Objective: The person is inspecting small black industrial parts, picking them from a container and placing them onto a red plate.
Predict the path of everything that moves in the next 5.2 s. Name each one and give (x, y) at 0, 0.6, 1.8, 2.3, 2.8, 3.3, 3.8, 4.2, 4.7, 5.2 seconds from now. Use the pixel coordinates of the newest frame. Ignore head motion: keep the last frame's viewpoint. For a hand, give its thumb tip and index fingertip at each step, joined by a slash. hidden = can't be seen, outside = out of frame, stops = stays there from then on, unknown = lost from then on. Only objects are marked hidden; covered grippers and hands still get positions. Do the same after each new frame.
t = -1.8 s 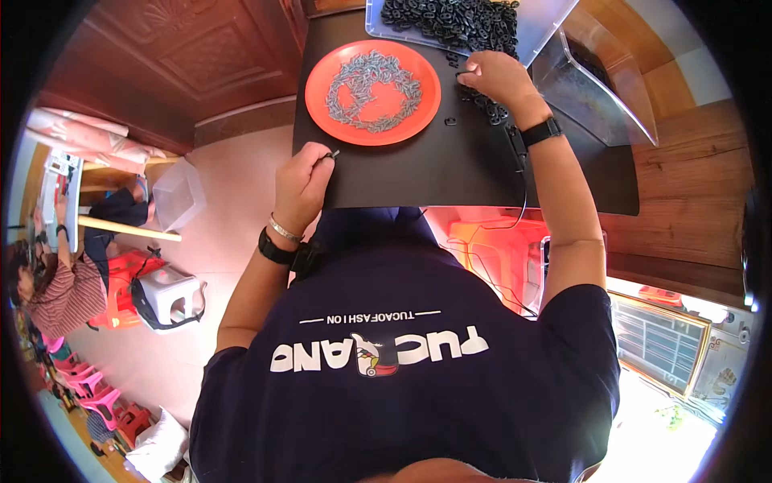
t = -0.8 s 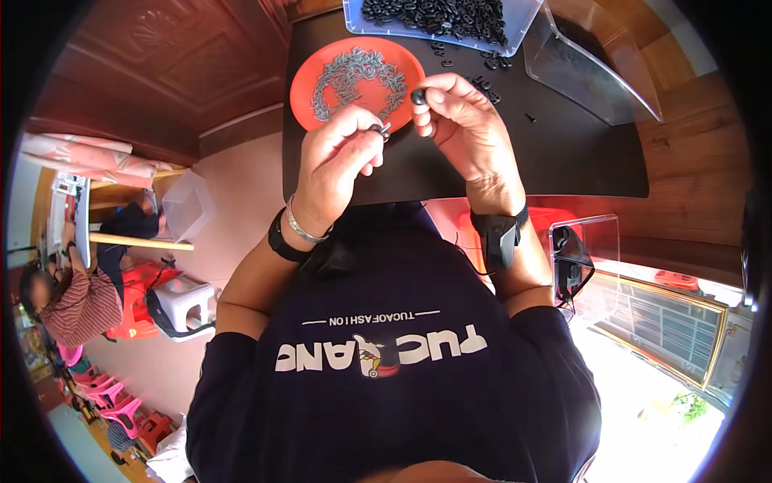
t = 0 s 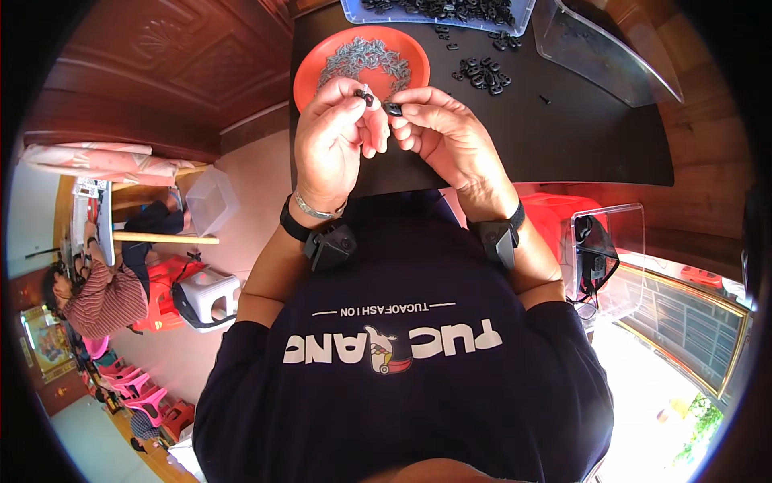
black cord-lock plunger with spring: (364, 97) (389, 112) (385, 124) (385, 127) (386, 129) (386, 141) (384, 143) (386, 140) (387, 142) hidden
black two-hole cord-lock housing: (392, 109) (401, 102) (392, 119) (390, 122) (393, 124) stops
left hand: (347, 96)/(368, 102) (381, 115)/(391, 123) (383, 129)/(385, 140) (383, 134)/(381, 141) (384, 128)/(385, 143) (379, 146)/(376, 127) (381, 151)/(378, 125) (382, 148)/(379, 123) (380, 146)/(380, 128) (384, 129)/(383, 137)
right hand: (413, 105)/(397, 100) (415, 105)/(413, 92) (404, 128)/(395, 110) (401, 133)/(392, 114) (395, 142)/(392, 116) (399, 153)/(394, 118) stops

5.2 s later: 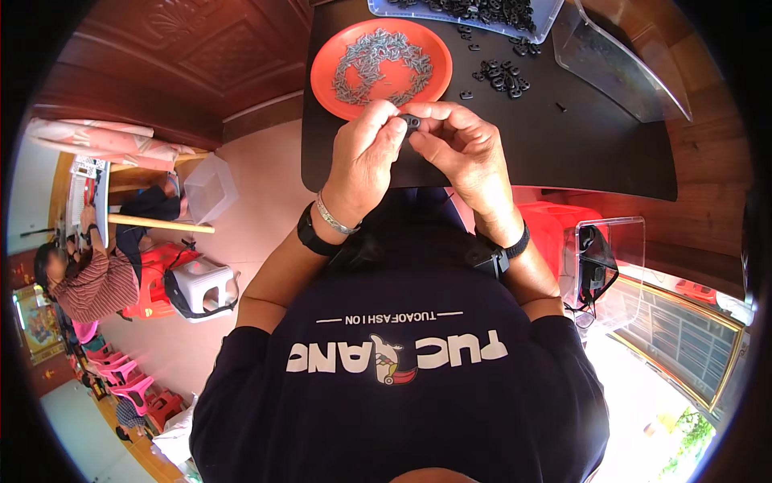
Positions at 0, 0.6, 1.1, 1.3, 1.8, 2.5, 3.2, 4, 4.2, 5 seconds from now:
black two-hole cord-lock housing: (410, 122) (406, 126) (402, 133) (402, 134) (400, 143) hidden hidden hidden hidden hidden
black cord-lock plunger: hidden hidden hidden hidden hidden hidden (477, 45) hidden hidden (380, 143)
left hand: (403, 121)/(401, 130) (398, 121)/(399, 130) (390, 146)/(389, 125) (393, 150)/(388, 126) (398, 154)/(390, 135) (413, 145)/(415, 129) (402, 153)/(399, 159) (399, 141)/(407, 145) (390, 141)/(397, 151) (375, 148)/(380, 153)
right hand: (414, 143)/(408, 111) (409, 142)/(405, 115) (409, 149)/(402, 119) (407, 156)/(401, 121) (407, 159)/(397, 128) (530, 71)/(535, 52) (480, 50)/(482, 41) (417, 129)/(414, 121) (406, 140)/(395, 130) (392, 148)/(392, 146)

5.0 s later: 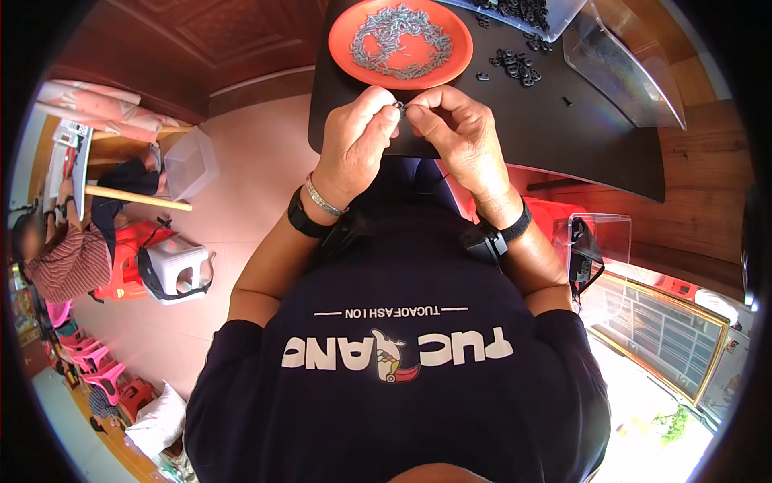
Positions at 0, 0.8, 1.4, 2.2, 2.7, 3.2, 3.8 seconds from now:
black cord-lock plunger: (401, 107) (382, 97) (383, 103) stops
left hand: (397, 110)/(398, 119) (380, 99)/(388, 104) (382, 111)/(384, 114) stops
right hand: (412, 114)/(411, 113) (420, 49)/(423, 49) (430, 38)/(437, 36) (434, 50)/(433, 48) (419, 58)/(417, 56) (427, 51)/(429, 48) (426, 44)/(424, 38)

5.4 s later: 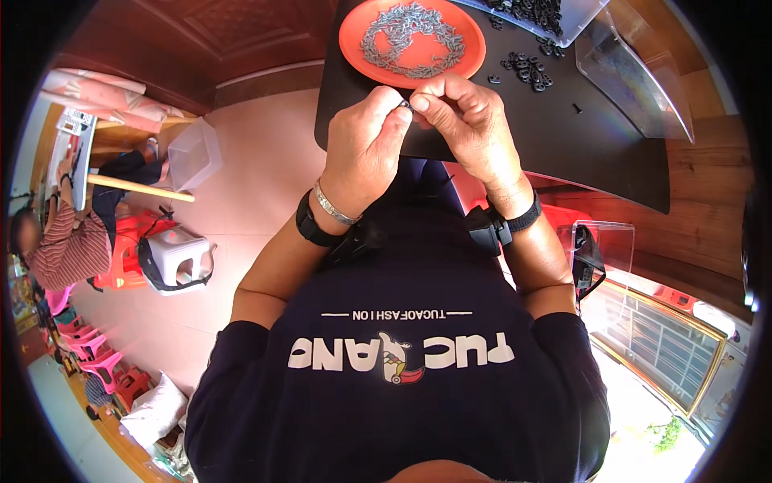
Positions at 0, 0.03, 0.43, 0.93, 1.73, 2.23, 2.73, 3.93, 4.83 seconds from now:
black cord-lock plunger: (405, 105) (405, 105) (403, 101) (408, 103) (391, 106) (391, 110) (390, 110) (401, 96) (402, 96)
small metal spring: hidden hidden (413, 97) (414, 100) (400, 102) (399, 105) (399, 107) (408, 86) (407, 88)
black two-hole cord-lock housing: hidden hidden hidden hidden hidden hidden (519, 45) (428, 97) (412, 89)
left hand: (405, 112)/(402, 117) (405, 113)/(402, 118) (401, 105)/(405, 119) (406, 108)/(409, 120) (389, 107)/(393, 120) (388, 112)/(394, 122) (388, 113)/(393, 122) (385, 95)/(403, 105) (391, 96)/(406, 107)
right hand: (415, 102)/(413, 104) (415, 102)/(413, 104) (427, 93)/(414, 87) (427, 99)/(415, 89) (509, 81)/(506, 70) (528, 51)/(526, 42) (524, 51)/(519, 43) (430, 115)/(424, 78) (428, 84)/(417, 80)

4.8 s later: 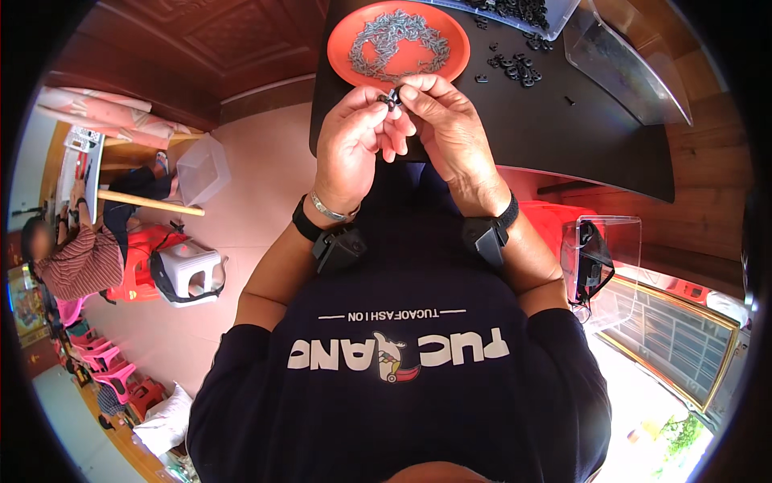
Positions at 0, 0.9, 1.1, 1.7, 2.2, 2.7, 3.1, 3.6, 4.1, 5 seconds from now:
black cord-lock plunger: (387, 101) (397, 112) (402, 115) (399, 113) (400, 114) (400, 113) (398, 114) hidden hidden hidden
small metal spring: (392, 93) (403, 105) (406, 109) hidden hidden hidden hidden hidden hidden hidden
black two-hole cord-lock housing: (398, 94) (415, 97) (412, 101) (407, 102) (405, 105) (404, 107) (404, 108) (409, 118) (428, 99) (465, 64)
left hand: (376, 102)/(392, 112) (394, 115)/(398, 130) (400, 118)/(400, 131) (397, 116)/(399, 131) (398, 117)/(403, 130) (398, 116)/(402, 128) (396, 116)/(402, 126) (394, 110)/(406, 126) (391, 114)/(404, 130) (377, 106)/(398, 123)
right hand: (413, 88)/(403, 84) (432, 98)/(423, 89) (427, 103)/(421, 91) (422, 106)/(415, 91) (419, 112)/(412, 99) unknown

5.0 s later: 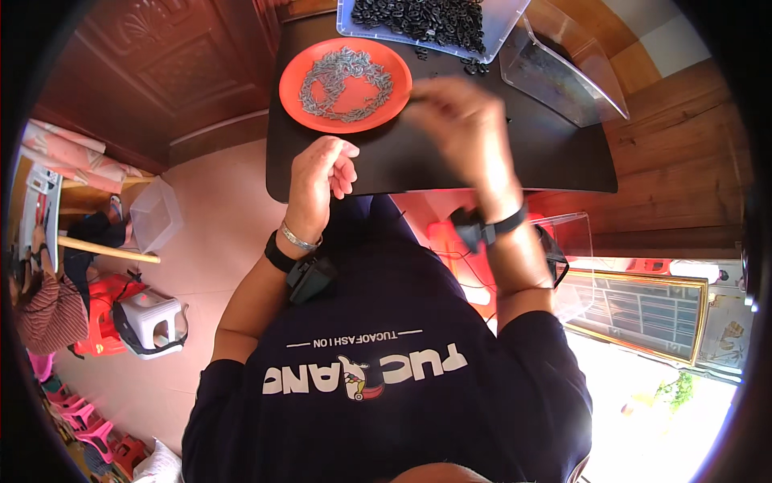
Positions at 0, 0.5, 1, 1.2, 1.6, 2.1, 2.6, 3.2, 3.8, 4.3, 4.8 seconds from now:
black cord-lock plunger: (427, 110) (427, 110) (427, 111) hidden hidden hidden (341, 149) (346, 152) (341, 146) (338, 142) (344, 148)
left hand: (335, 143)/(354, 157) (346, 143)/(360, 158) (347, 146)/(361, 160) (348, 147)/(362, 161) (345, 148)/(361, 162) (345, 153)/(351, 160) (345, 155)/(350, 163) (350, 156)/(357, 162) (344, 149)/(350, 156) (338, 147)/(342, 153) (345, 155)/(343, 157)
right hand: (422, 107)/(420, 89) (508, 37)/(506, 28) (432, 107)/(432, 103) (420, 118)/(419, 113) (363, 157)/(358, 151) (359, 159)/(349, 148) (405, 74)/(402, 71) (383, 77)/(382, 77) (375, 79)/(372, 75) (369, 133)/(364, 132) (358, 144)/(355, 145)

